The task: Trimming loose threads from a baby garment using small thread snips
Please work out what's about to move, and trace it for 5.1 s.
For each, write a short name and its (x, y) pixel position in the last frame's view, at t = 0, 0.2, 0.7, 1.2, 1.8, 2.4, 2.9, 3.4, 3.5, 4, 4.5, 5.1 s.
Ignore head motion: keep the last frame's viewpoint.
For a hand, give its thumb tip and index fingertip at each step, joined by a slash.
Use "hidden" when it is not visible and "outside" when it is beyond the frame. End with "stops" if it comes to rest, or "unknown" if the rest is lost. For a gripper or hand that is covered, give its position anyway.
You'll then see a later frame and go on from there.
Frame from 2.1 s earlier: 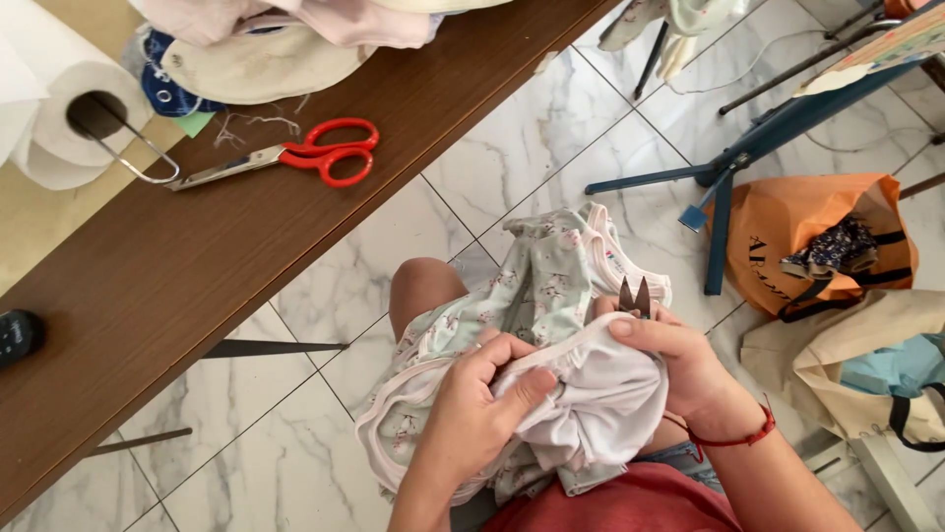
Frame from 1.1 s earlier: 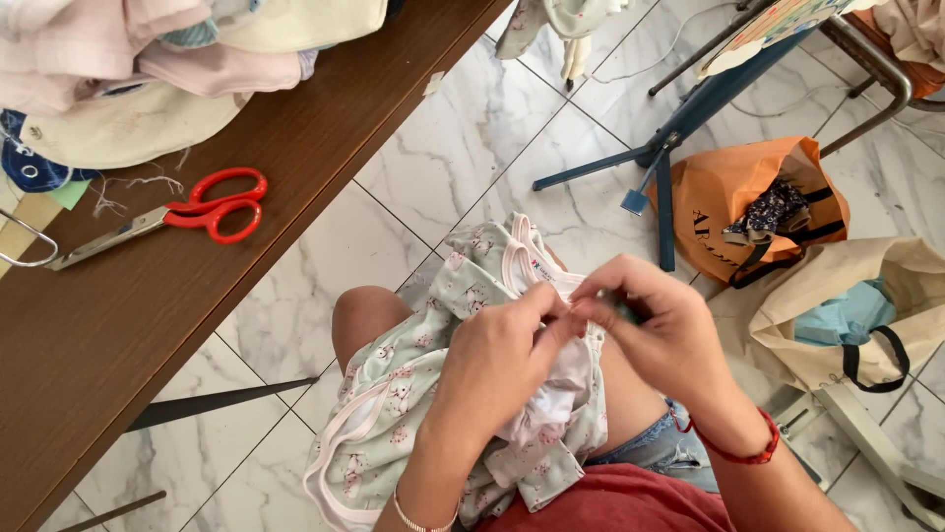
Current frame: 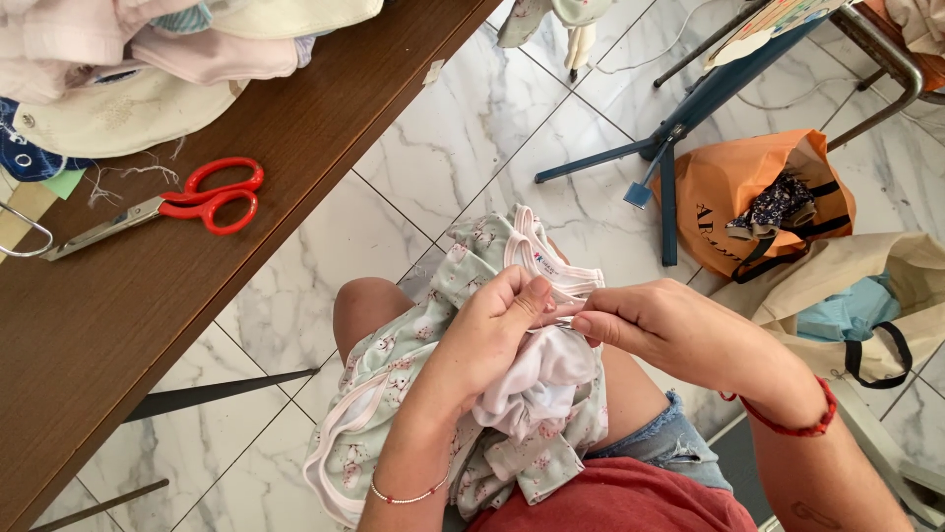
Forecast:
small dark thread snips: (573, 321) (562, 329) (644, 289) (587, 327) (673, 344) (698, 279) (621, 392) (616, 343) (617, 343) (626, 338) (618, 341) (633, 327)
mint printed baby bodysuit: (517, 387) (517, 388) (491, 390) (498, 398) (456, 356) (457, 348) (433, 374) (429, 374) (427, 374) (436, 368) stops
left hand: (547, 280)/(546, 311) (557, 278)/(539, 315) (386, 230)/(365, 199) (418, 372)/(454, 361) (329, 370)/(325, 316) (506, 365)/(508, 355) (527, 346)/(512, 352) (562, 386)/(524, 344) (550, 365)/(531, 351) (575, 400)/(549, 359) (511, 345)/(514, 356) (562, 361)/(531, 329)
right hand: (580, 330)/(585, 337) (576, 342)/(579, 343) (640, 303)/(641, 310) (557, 363)/(556, 341) (639, 317)/(656, 329) (656, 282)/(658, 269) (577, 469)/(579, 398) (559, 379)/(574, 355) (561, 393)/(574, 368) (574, 368)/(582, 354) (579, 355)/(583, 353) (595, 349)/(605, 327)

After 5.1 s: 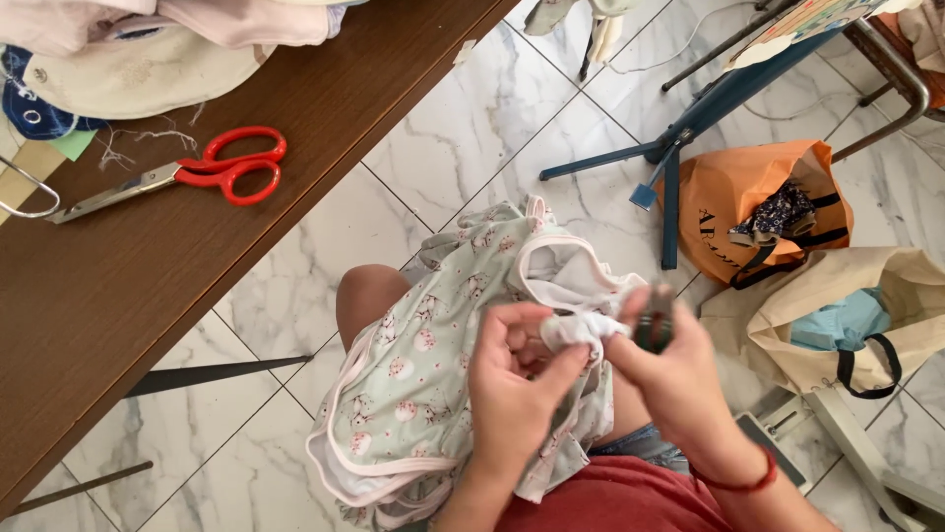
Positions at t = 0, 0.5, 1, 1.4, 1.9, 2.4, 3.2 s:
small dark thread snips: (654, 322) (633, 309) (610, 296) (614, 374) (661, 310) (634, 333) (623, 348)
mint printed baby bodysuit: (450, 355) (531, 357) (517, 365) (517, 387) (544, 398) (529, 383) (534, 391)
left hand: (586, 353)/(554, 319) (472, 284)/(444, 243) (505, 392)/(484, 388) (525, 328)/(483, 263) (536, 345)/(565, 334) (479, 326)/(513, 273) (526, 349)/(526, 368)
right hand: (614, 343)/(625, 321) (879, 475)/(830, 443) (562, 333)/(570, 287) (578, 385)/(571, 379) (628, 344)/(588, 290) (579, 357)/(580, 332) (596, 356)/(591, 364)

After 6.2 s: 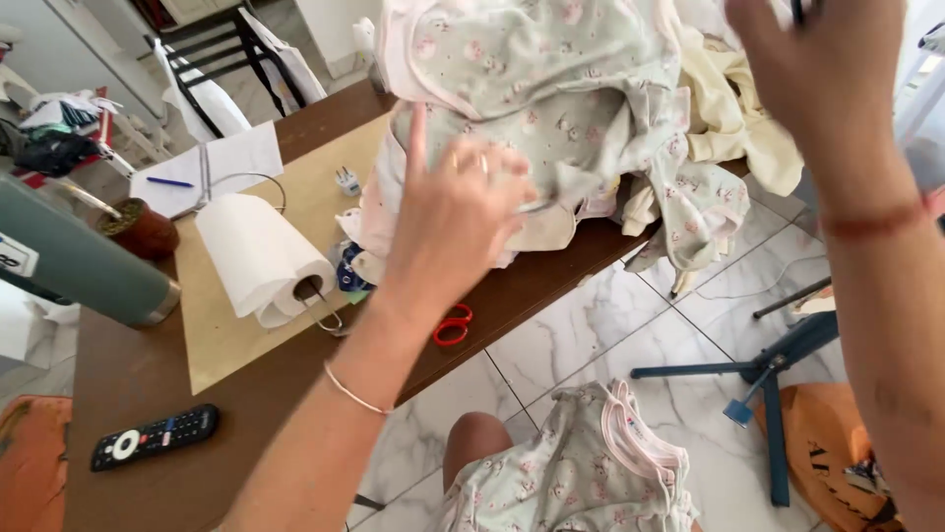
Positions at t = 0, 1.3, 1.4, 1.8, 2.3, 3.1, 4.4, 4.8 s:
small dark thread snips: hidden (527, 239) (519, 234) (567, 227) (710, 471) (714, 477) (694, 511) (653, 468)
mint printed baby bodysuit: (554, 96) (528, 157) (523, 155) (525, 165) (525, 165) hidden hidden hidden
mint printed baby bodysuit: (569, 473) (569, 473) (569, 473) (569, 473) (561, 474) (563, 489) (561, 493) (574, 493)
left hand: (486, 169)/(499, 142) (468, 214)/(467, 226) (468, 213)/(469, 224) (482, 265)/(490, 274) (636, 487)/(622, 488) (631, 491)/(629, 490) (591, 503)/(593, 510) (590, 474)/(567, 470)

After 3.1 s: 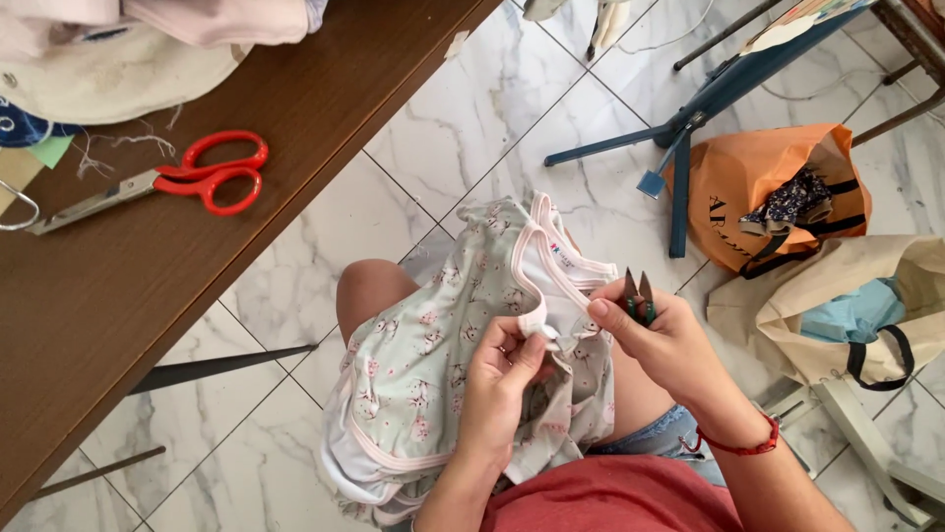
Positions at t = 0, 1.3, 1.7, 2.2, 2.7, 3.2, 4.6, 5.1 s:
small dark thread snips: (638, 300) (616, 355) (568, 307) (584, 313) (587, 276) (581, 286) (591, 359) (604, 326)
mint printed baby bodysuit: (465, 347) (461, 357) (478, 351) (491, 355) (502, 363) (496, 363) (493, 377) (484, 374)
left hand: (543, 336)/(541, 333) (496, 365)/(501, 366) (492, 335)/(465, 332) (478, 312)/(465, 290) (453, 325)/(458, 296) (445, 320)/(475, 297) (450, 319)/(434, 292) (440, 293)/(454, 282)
right hand: (594, 306)/(594, 317) (556, 356)/(564, 340) (539, 310)/(550, 326) (546, 318)/(541, 294) (586, 298)/(566, 313) (574, 304)/(552, 315) (541, 396)/(545, 343) (557, 361)/(555, 308)

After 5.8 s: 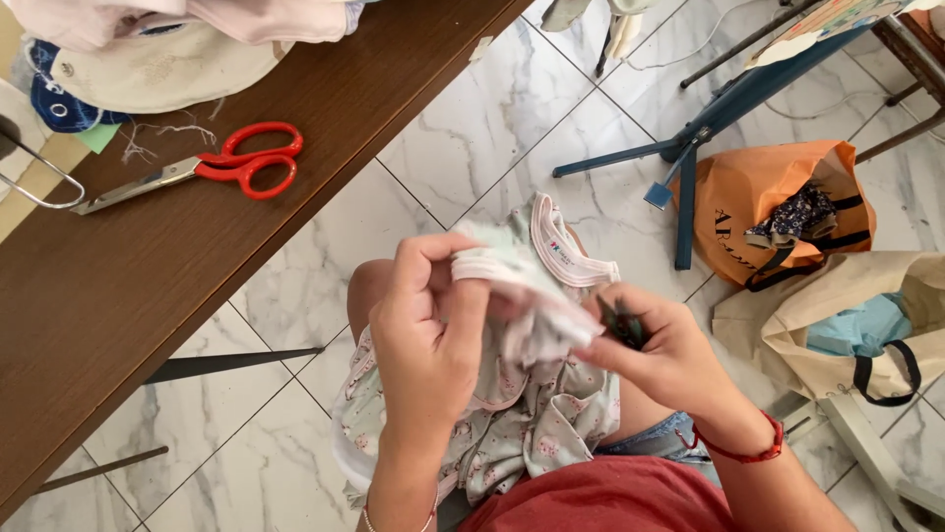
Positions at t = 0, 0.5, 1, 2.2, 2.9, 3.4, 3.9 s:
small dark thread snips: (622, 324) (695, 301) (662, 354) outside (598, 330) (652, 302) (629, 311)
mint printed baby bodysuit: (509, 355) (522, 312) (513, 320) (580, 329) (537, 331) (497, 327) (481, 341)
left hand: (467, 265)/(469, 254) (570, 397)/(568, 339) (584, 345)/(589, 344) (563, 446)/(549, 428) (566, 193)/(544, 184) (567, 327)/(581, 313) (575, 313)/(571, 315)
right hand: (571, 350)/(581, 333) (643, 300)/(671, 318) (618, 348)/(619, 342) (886, 322)/(918, 297) (562, 319)/(562, 342) (605, 314)/(611, 299) (578, 332)/(589, 308)

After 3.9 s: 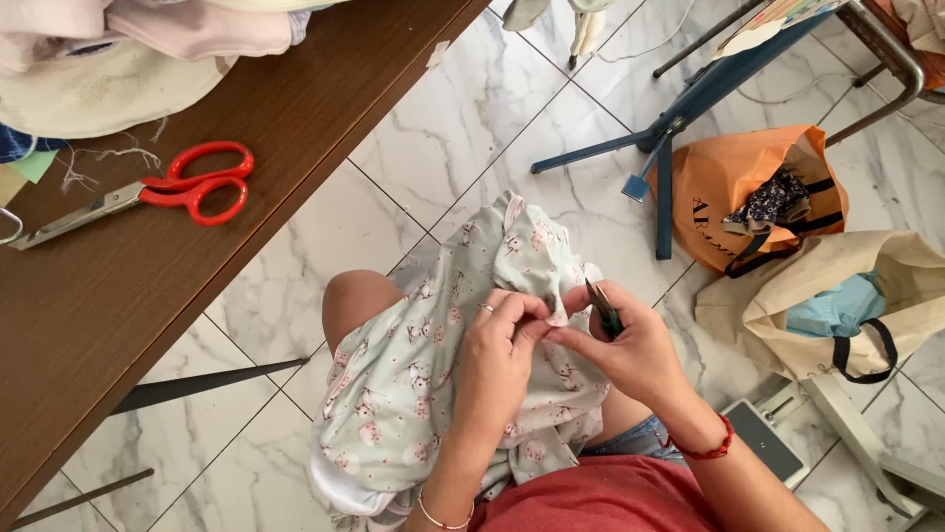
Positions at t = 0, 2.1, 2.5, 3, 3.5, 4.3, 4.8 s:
small dark thread snips: (604, 310) hidden (597, 279) (615, 296) (620, 310) (681, 299) (568, 398)
mint printed baby bodysuit: hidden (329, 505) (434, 371) (444, 373) (444, 353) (440, 365) (438, 363)
left hand: (549, 317)/(545, 318) (164, 268)/(196, 271) (532, 337)/(523, 340) (530, 316)/(532, 325) (452, 355)/(476, 323) (479, 336)/(491, 311) (483, 330)/(516, 312)

